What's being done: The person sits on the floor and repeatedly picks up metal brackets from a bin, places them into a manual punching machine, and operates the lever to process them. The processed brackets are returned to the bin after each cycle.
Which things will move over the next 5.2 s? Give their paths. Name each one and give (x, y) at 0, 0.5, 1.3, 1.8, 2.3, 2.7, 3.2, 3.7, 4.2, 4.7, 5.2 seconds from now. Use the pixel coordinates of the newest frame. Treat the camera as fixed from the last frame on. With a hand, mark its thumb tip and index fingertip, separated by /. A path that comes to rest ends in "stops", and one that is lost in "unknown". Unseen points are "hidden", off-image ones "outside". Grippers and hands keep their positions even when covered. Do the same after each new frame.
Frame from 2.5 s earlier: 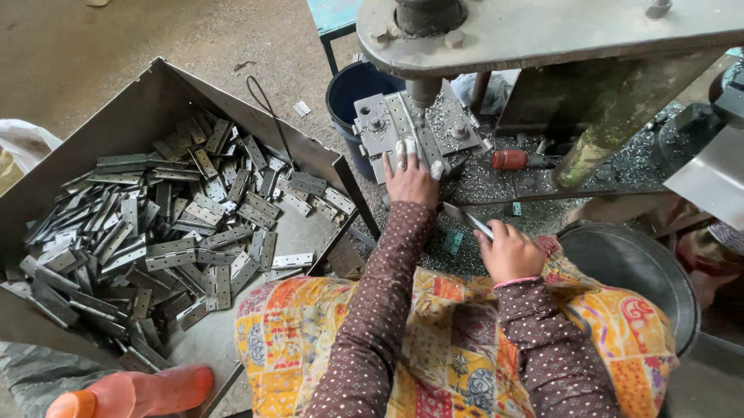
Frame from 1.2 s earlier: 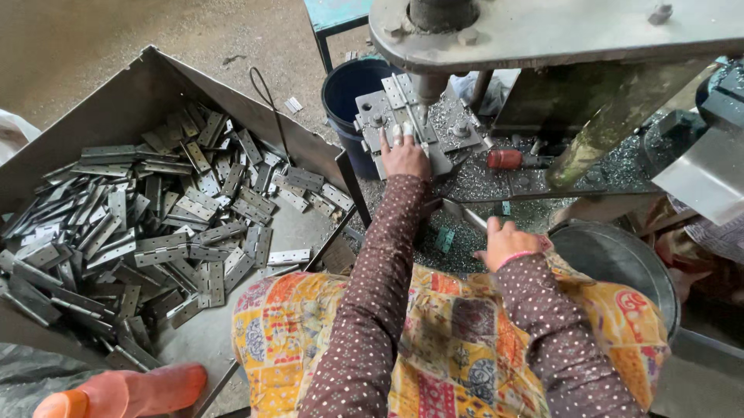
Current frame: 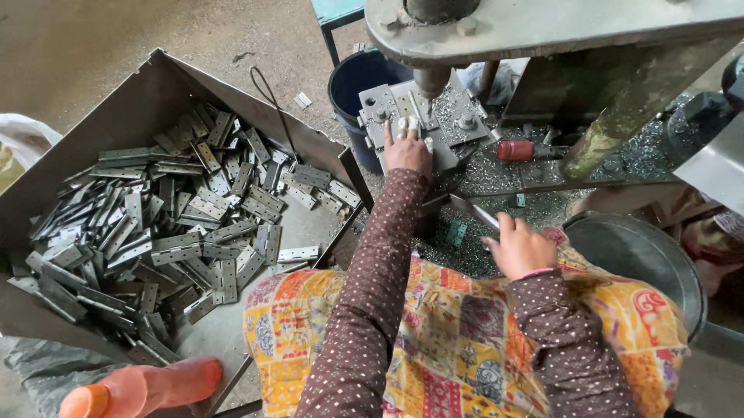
steel hinge bracket: (413, 113) (447, 173) (404, 144) (426, 139) (428, 138) (426, 124) (420, 112) (420, 122) (417, 114) (412, 103) (412, 103)
left hand: (426, 147)/(419, 153) (439, 173)/(438, 162) (393, 159)/(382, 144) (436, 163)/(427, 164) (434, 161)/(429, 164) (435, 154)/(429, 158) (429, 146)/(425, 149) (434, 158)/(428, 162) (430, 152)/(426, 158) (412, 143)/(407, 132) (310, 188)/(289, 170)
right hand: (487, 242)/(505, 224) (487, 225)/(506, 216) (483, 229)/(501, 219) (490, 247)/(506, 224) (494, 274)/(511, 241) (485, 279)/(505, 235) (494, 274)/(510, 239) (492, 269)/(515, 237) (490, 274)/(512, 236) (496, 262)/(514, 235) (491, 230)/(509, 231)

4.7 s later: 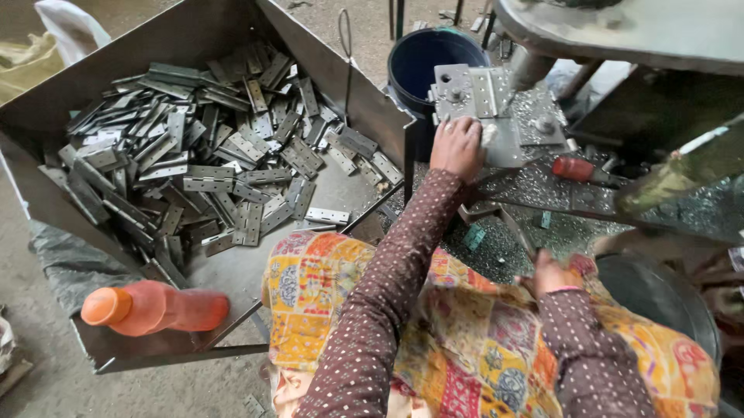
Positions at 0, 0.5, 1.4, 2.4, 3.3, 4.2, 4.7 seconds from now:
steel hinge bracket: (357, 143) (357, 151) (372, 121) (489, 140) (486, 125) (483, 117) (476, 106)
left hand: (477, 138)/(475, 127) (351, 159)/(336, 136) (362, 132)/(361, 129) (489, 166)/(483, 170) (493, 148)/(484, 151) (480, 155)/(476, 160) (482, 137)/(477, 146)
right hand: (522, 276)/(545, 254) (533, 242)/(550, 247) (532, 238)/(549, 240) (528, 247)/(547, 245) (511, 292)/(535, 255) (511, 284)/(542, 253) (507, 288)/(531, 262)

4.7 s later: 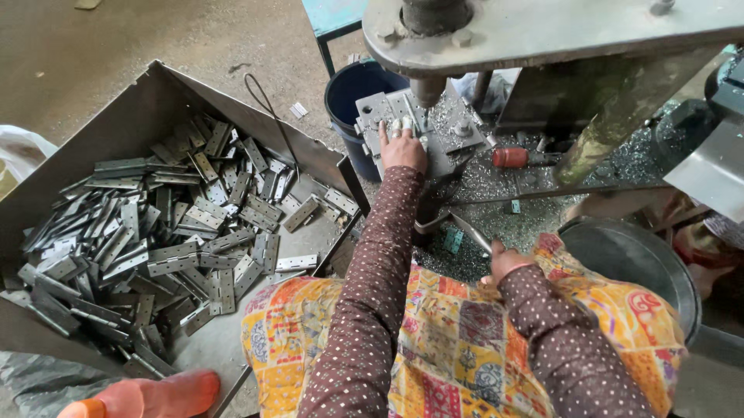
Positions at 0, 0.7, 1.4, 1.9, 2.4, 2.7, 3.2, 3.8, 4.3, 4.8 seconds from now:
metal machine lever: (463, 225) (469, 207) (470, 208) (467, 225) (468, 219) (467, 219) (472, 230) (468, 215) (476, 209) (478, 213)
steel hinge bracket: (403, 114) (436, 151) (432, 153) (425, 142) (423, 134) (420, 127) (422, 127) (414, 104) stops
left hand: (416, 141)/(415, 151) (435, 158)/(428, 155) (443, 185)/(426, 167) (435, 164)/(426, 159) (433, 158)/(427, 162) (432, 159)/(427, 159) (432, 159)/(429, 164) (425, 143)/(422, 150) (430, 144)/(427, 157) (368, 159)/(354, 151)
right hand: (483, 278)/(500, 246) (485, 227)/(503, 218) (488, 230)/(503, 221) (486, 278)/(502, 247) (491, 269)/(509, 246) (495, 258)/(506, 241) (488, 291)/(508, 246) (505, 263)/(510, 239) (496, 257)/(519, 229) (495, 242)/(513, 225)

